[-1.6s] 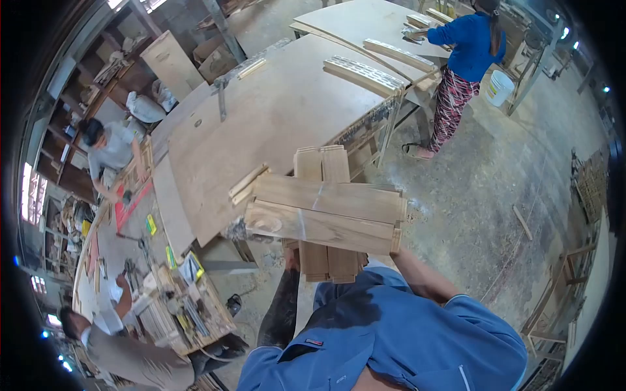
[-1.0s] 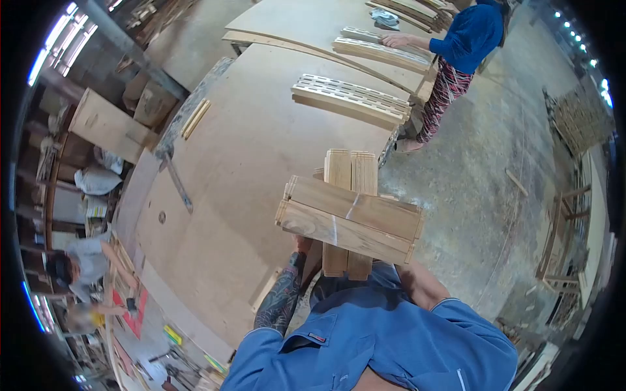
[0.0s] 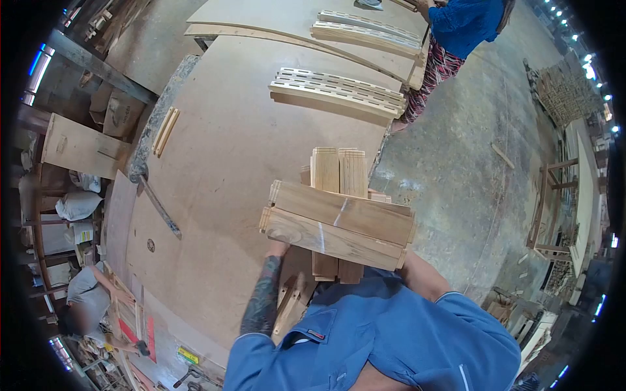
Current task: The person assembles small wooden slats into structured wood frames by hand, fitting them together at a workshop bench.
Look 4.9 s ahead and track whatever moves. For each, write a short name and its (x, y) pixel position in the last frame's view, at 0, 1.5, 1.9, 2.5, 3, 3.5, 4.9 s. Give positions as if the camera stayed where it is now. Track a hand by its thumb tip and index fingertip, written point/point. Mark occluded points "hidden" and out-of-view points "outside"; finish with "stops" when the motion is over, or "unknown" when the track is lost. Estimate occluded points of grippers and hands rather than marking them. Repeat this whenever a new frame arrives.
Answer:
crisscrossed stack of wooden slats: (338, 221) (224, 137) (200, 143) (205, 148) stops
batch of wooden slats: hidden hidden hidden (170, 143) (213, 283) (217, 283) (224, 291)
left hand: (295, 238)/(296, 227) (219, 184)/(210, 163) (177, 202)/(159, 203) (180, 163)/(190, 177) (219, 301)/(218, 296) (221, 295)/(209, 301) (215, 312)/(212, 316)
right hand: (378, 191)/(375, 188) (189, 151)/(161, 118) (177, 150)/(166, 108) (182, 171)/(197, 142) (225, 290)/(225, 272) (225, 287)/(227, 269) (228, 266)/(232, 250)

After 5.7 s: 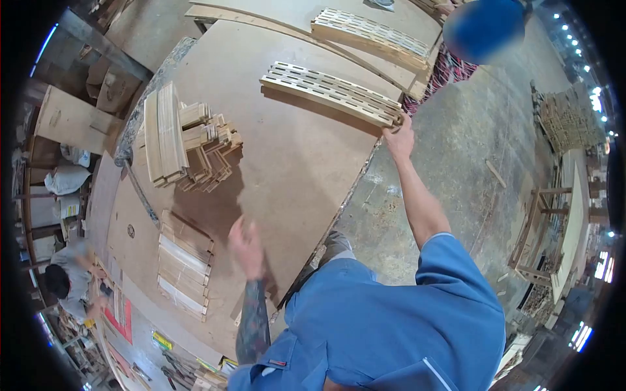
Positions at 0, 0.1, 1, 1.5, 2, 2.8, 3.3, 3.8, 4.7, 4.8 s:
batch of wooden slats: (186, 264) (186, 264) (186, 264) (186, 264) (186, 264) (183, 261) (186, 248) stops
long slotted wooden rail: (329, 101) (324, 104) (159, 311) (175, 335) (246, 317) stops
long slotted wooden rail: (332, 94) (328, 98) (159, 310) (156, 296) stops
tan wooden slat: hidden hidden (187, 276) (187, 276) (187, 276) (187, 276) (215, 294) hidden hidden hidden
tan wooden slat: hidden hidden (187, 265) (187, 265) (187, 265) (187, 265) (187, 265) (206, 277) (227, 344) (224, 343)
left hand: (254, 226)/(242, 218) (285, 187)/(273, 180) (185, 330)/(178, 330) (182, 346)/(177, 343) (244, 331)/(236, 325) (166, 282)/(152, 283) (206, 299)/(200, 297) (203, 356)/(203, 354) (195, 368)/(190, 361) (197, 365)/(193, 359)
right hand: (385, 129)/(401, 114) (382, 137)/(397, 123) (261, 308)/(261, 300) (232, 330)/(218, 317) (260, 308)/(247, 304) (194, 232)/(197, 218) (210, 272)/(209, 261) (211, 308)/(213, 294) (228, 353)/(220, 350) (228, 353)/(221, 351)

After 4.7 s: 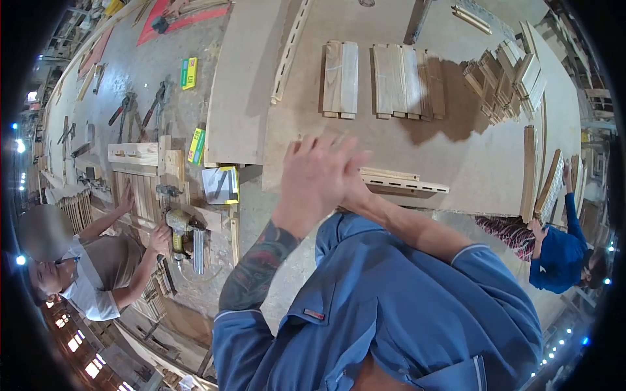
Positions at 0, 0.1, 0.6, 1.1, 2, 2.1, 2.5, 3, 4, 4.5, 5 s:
whitish wooden slat: (349, 79) (349, 79) (350, 73) (379, 161) hidden hidden hidden hidden hidden hidden hidden
grained wooden slat: (333, 78) (333, 78) (333, 78) (333, 78) (333, 78) (333, 78) (333, 77) (390, 164) hidden hidden hidden
tan wooden slat: (382, 81) (382, 81) (382, 81) (382, 81) (382, 81) (382, 81) (382, 81) (382, 81) (355, 106) (421, 164) (411, 189)
left hand: (365, 161)/(356, 143) (359, 159)/(348, 145) (359, 164)/(342, 151) (368, 140)/(367, 129) (385, 189)/(366, 172) (389, 183)/(368, 168) (381, 165)/(368, 157) (382, 162)/(366, 158) (427, 180)/(405, 163) (426, 170)/(403, 161) (440, 170)/(416, 151)
right hand: (321, 182)/(318, 168) (323, 183)/(317, 170) (347, 101)/(365, 95) (348, 182)/(347, 169) (343, 191)/(338, 178) (350, 176)/(344, 164) (336, 97)/(351, 96) (369, 183)/(368, 172) (371, 133)/(376, 112) (393, 180)/(392, 168) (392, 197)/(388, 186)

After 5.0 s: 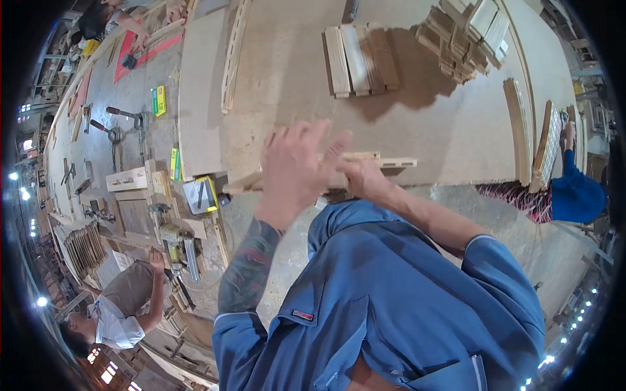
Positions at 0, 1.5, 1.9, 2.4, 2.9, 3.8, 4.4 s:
tan wooden slat: (333, 166) hidden hidden hidden (319, 178) hidden hidden
tan wooden slat: (337, 62) (365, 171) (362, 171) (357, 172) (349, 173) hidden hidden
whitish wooden slat: (355, 60) (355, 60) (355, 60) (339, 62) (331, 85) (334, 88) (339, 90)
pair of pale wooden slats: hidden hidden hidden outside outside (156, 46) (134, 61)
left hand: (345, 138)/(327, 125) (379, 140)/(359, 133) (394, 143)/(373, 132) (400, 147)/(371, 131) (211, 136)/(200, 125) (130, 57)/(152, 47) (123, 71)/(124, 62)
right hand: (340, 179)/(332, 169) (358, 174)/(355, 165) (361, 86)/(370, 70) (349, 97)/(350, 82) (351, 117)/(351, 93) stops

